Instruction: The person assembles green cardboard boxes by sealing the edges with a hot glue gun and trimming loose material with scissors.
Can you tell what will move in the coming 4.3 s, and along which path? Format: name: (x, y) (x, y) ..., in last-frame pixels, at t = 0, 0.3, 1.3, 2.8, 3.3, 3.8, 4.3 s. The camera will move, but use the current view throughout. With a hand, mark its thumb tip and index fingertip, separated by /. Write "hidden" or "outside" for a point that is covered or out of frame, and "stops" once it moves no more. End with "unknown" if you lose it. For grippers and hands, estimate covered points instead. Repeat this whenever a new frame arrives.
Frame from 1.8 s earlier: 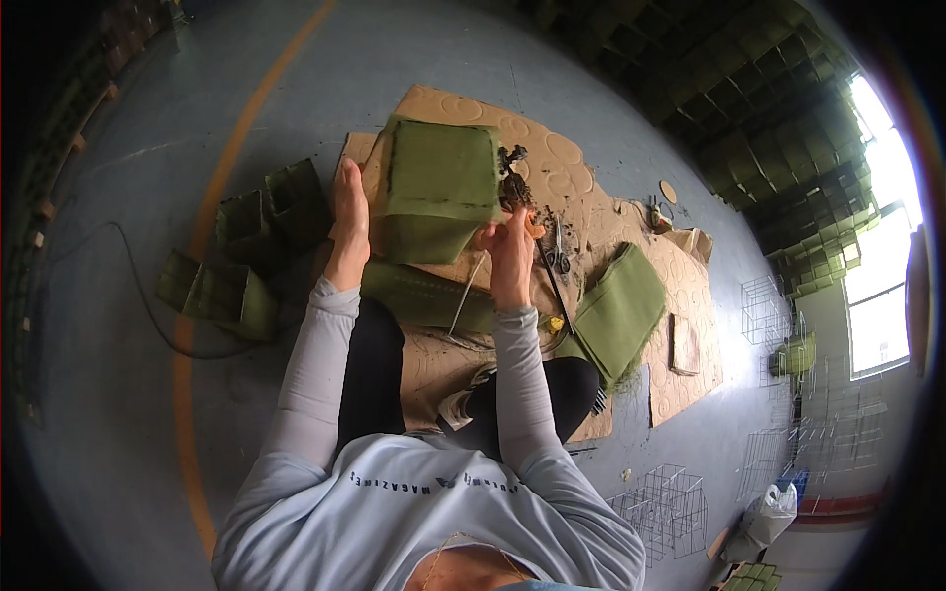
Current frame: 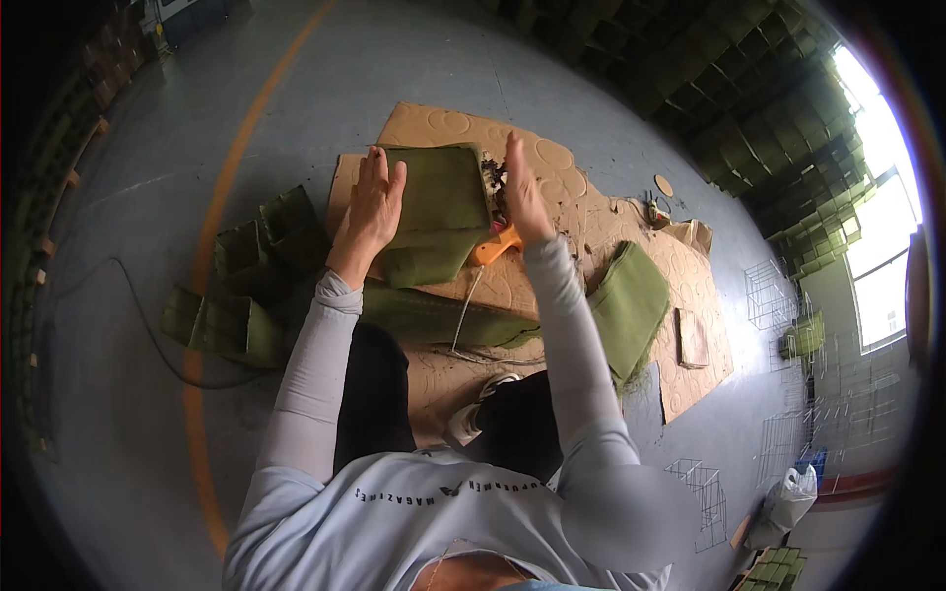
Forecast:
left hand: (396, 170)/(372, 149) (384, 166)/(362, 149) (407, 203)/(406, 163) (416, 105)/(419, 118) (400, 122)/(405, 116) (373, 145)/(355, 119) (430, 212)/(433, 170)
right hand: (502, 149)/(501, 136) (515, 180)/(491, 168) (400, 248)/(424, 194) (489, 155)/(506, 132) (474, 154)/(490, 136) (471, 170)/(497, 135) (465, 207)/(473, 183)

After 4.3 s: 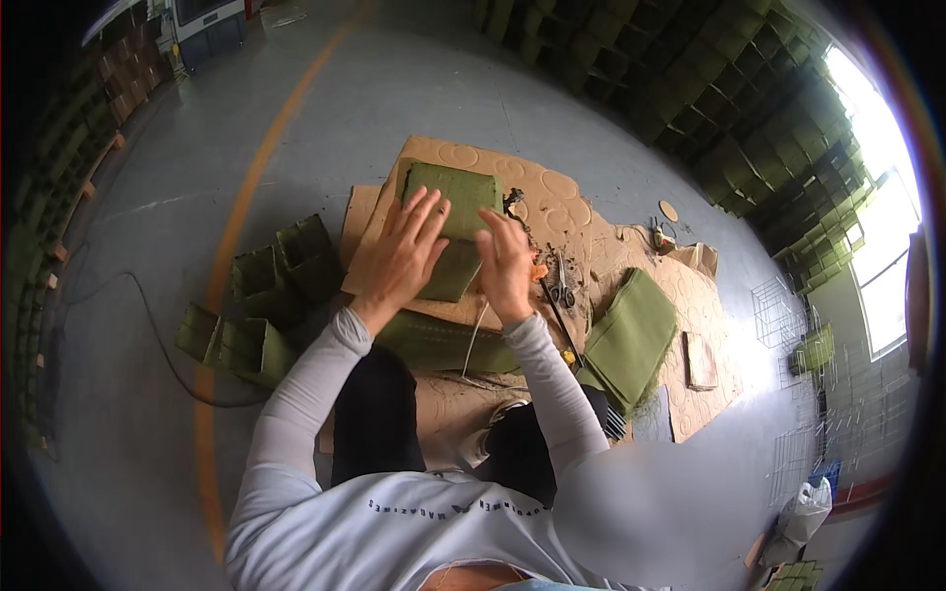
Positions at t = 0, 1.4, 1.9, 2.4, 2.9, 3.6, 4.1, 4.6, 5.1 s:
left hand: (444, 239)/(448, 200) (536, 356)/(551, 350) (512, 355)/(502, 354) (507, 356)/(504, 354) (519, 350)/(546, 327) (485, 297)/(497, 279) (471, 313)/(484, 266) (434, 160)/(422, 152) (402, 167)/(388, 146)
right hand: (477, 235)/(485, 212) (616, 421)/(616, 414) (628, 555)/(622, 561) (625, 539)/(613, 540) (652, 509)/(648, 508) (506, 315)/(492, 291) (569, 235)/(561, 202) (469, 182)/(487, 168) (488, 186)/(516, 168)

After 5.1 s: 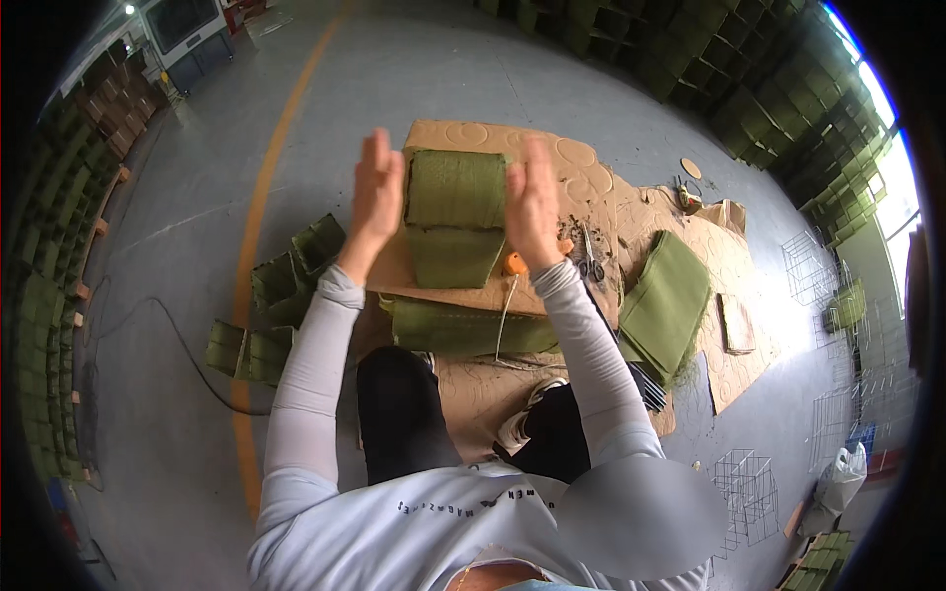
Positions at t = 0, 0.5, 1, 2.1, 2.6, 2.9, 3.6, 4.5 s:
green fabric-covered box: (455, 214) (449, 208) (451, 217) (456, 213) (459, 208) (458, 204) (457, 216) (472, 203)
left hand: (402, 159)/(386, 138) (428, 202)/(419, 168) (439, 134)/(437, 155) (397, 141)/(410, 143) (467, 209)/(440, 166) (460, 230)/(432, 178) (455, 227)/(415, 173) (404, 234)/(400, 216)
right hand: (498, 166)/(526, 143) (462, 214)/(477, 179) (451, 148)/(468, 163) (517, 157)/(517, 143) (459, 220)/(485, 181) (484, 211)/(498, 174) (477, 143)/(491, 115) (504, 197)/(513, 159)

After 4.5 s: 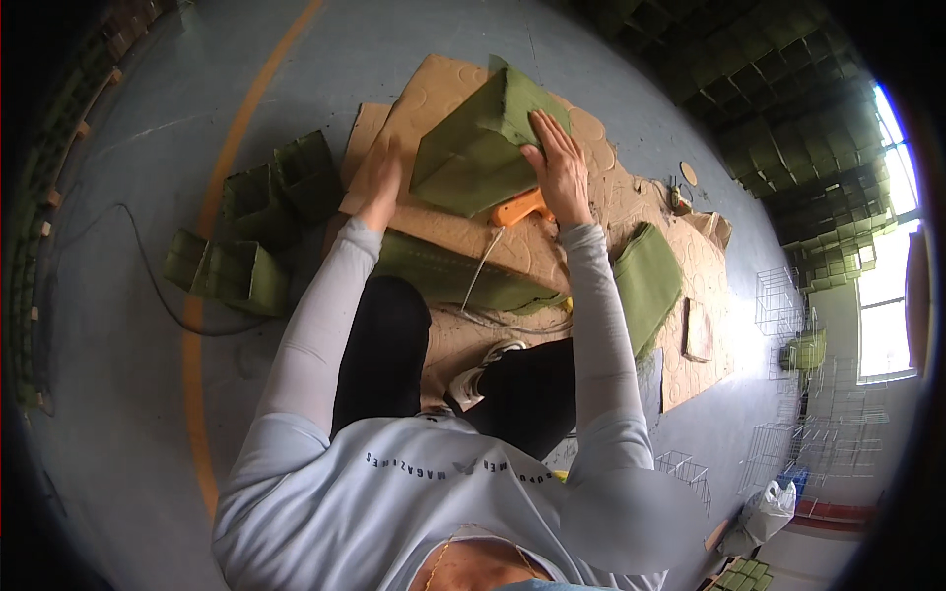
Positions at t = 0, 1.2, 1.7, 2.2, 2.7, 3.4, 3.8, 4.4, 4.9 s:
green fabric-covered box: (485, 143) (436, 163) (444, 170) (435, 168) (444, 150) (450, 146) (448, 147) (450, 151) (455, 159)
left hand: (401, 163)/(399, 144) (433, 209)/(429, 202) (417, 173)/(418, 170) (400, 103)/(400, 115) (344, 128)/(355, 139) (439, 161)/(437, 142) (451, 166)/(447, 157) (431, 135)/(429, 128) (433, 92)/(431, 85)
right hand: (517, 146)/(535, 113) (482, 212)/(476, 215) (503, 144)/(505, 141) (503, 135)/(503, 135) (535, 119)/(532, 114) (469, 177)/(473, 153) (473, 174)/(474, 161) (477, 172)/(476, 168) (477, 185)/(481, 181)

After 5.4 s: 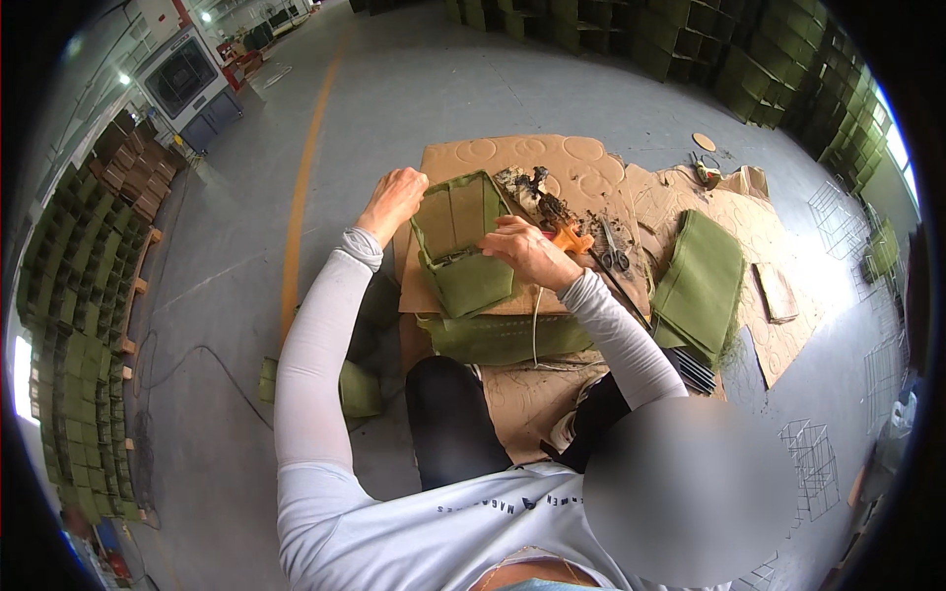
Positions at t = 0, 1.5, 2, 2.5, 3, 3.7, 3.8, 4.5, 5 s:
green fabric-covered box: (463, 241) (456, 247) (467, 249) (476, 251) (484, 254) (484, 258) (484, 258) (458, 260) (452, 255)
left hand: (421, 194)/(413, 190) (398, 210)/(386, 208) (401, 206)/(400, 208) (426, 207)/(422, 206) (483, 218)/(480, 206) (470, 194)/(454, 203) (473, 197)/(454, 208) (394, 260)/(406, 268) (385, 260)/(391, 287)
right hand: (492, 254)/(490, 250) (485, 256)/(480, 252) (500, 249)/(493, 237) (490, 260)/(499, 239) (508, 223)/(513, 220) (547, 284)/(540, 287) (547, 284)/(537, 289) (514, 230)/(522, 219) (539, 237)/(525, 230)

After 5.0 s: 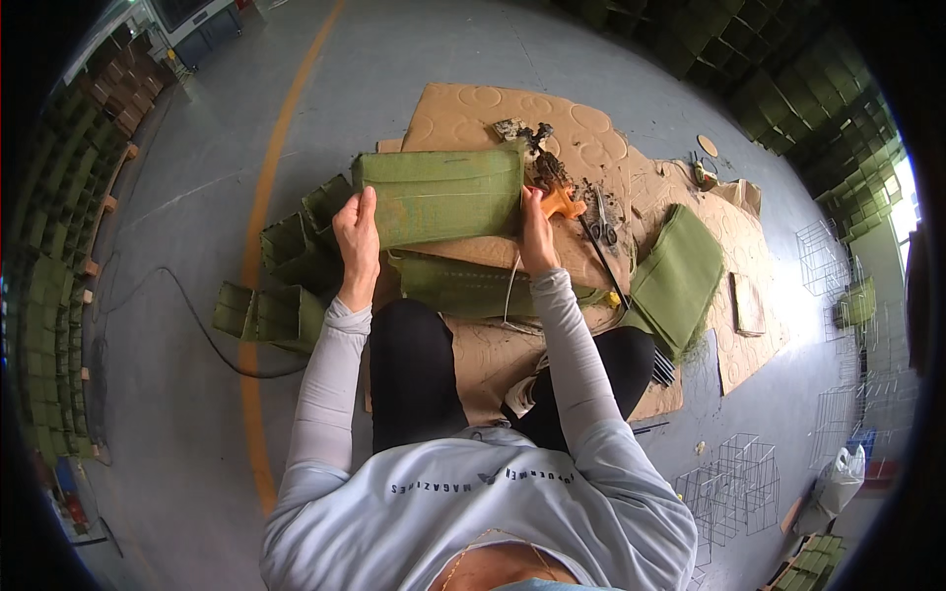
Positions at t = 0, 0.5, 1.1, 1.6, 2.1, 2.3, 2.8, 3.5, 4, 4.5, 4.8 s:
green fabric-covered box: (440, 194) (409, 180) (441, 183) (442, 168) (441, 175) (433, 177) (463, 203) (475, 237) (476, 237) (473, 223) (468, 218)
left hand: (368, 186)/(369, 217) (463, 217)/(449, 225) (444, 246)/(446, 223) (382, 155)/(371, 143) (395, 171)/(390, 182) (389, 177)/(386, 194) (427, 252)/(424, 243) (452, 316)/(456, 304) (450, 310)/(455, 302) (445, 294)/(449, 288) (447, 296)/(451, 288)
right hand: (534, 193)/(519, 183) (484, 186)/(494, 162) (507, 155)/(512, 154) (495, 139)/(501, 150) (489, 166)/(494, 162) (490, 166)/(489, 162) (531, 196)/(528, 175) (493, 324)/(482, 315) (518, 307)/(516, 302) (611, 237)/(616, 235) (592, 230)/(608, 228)

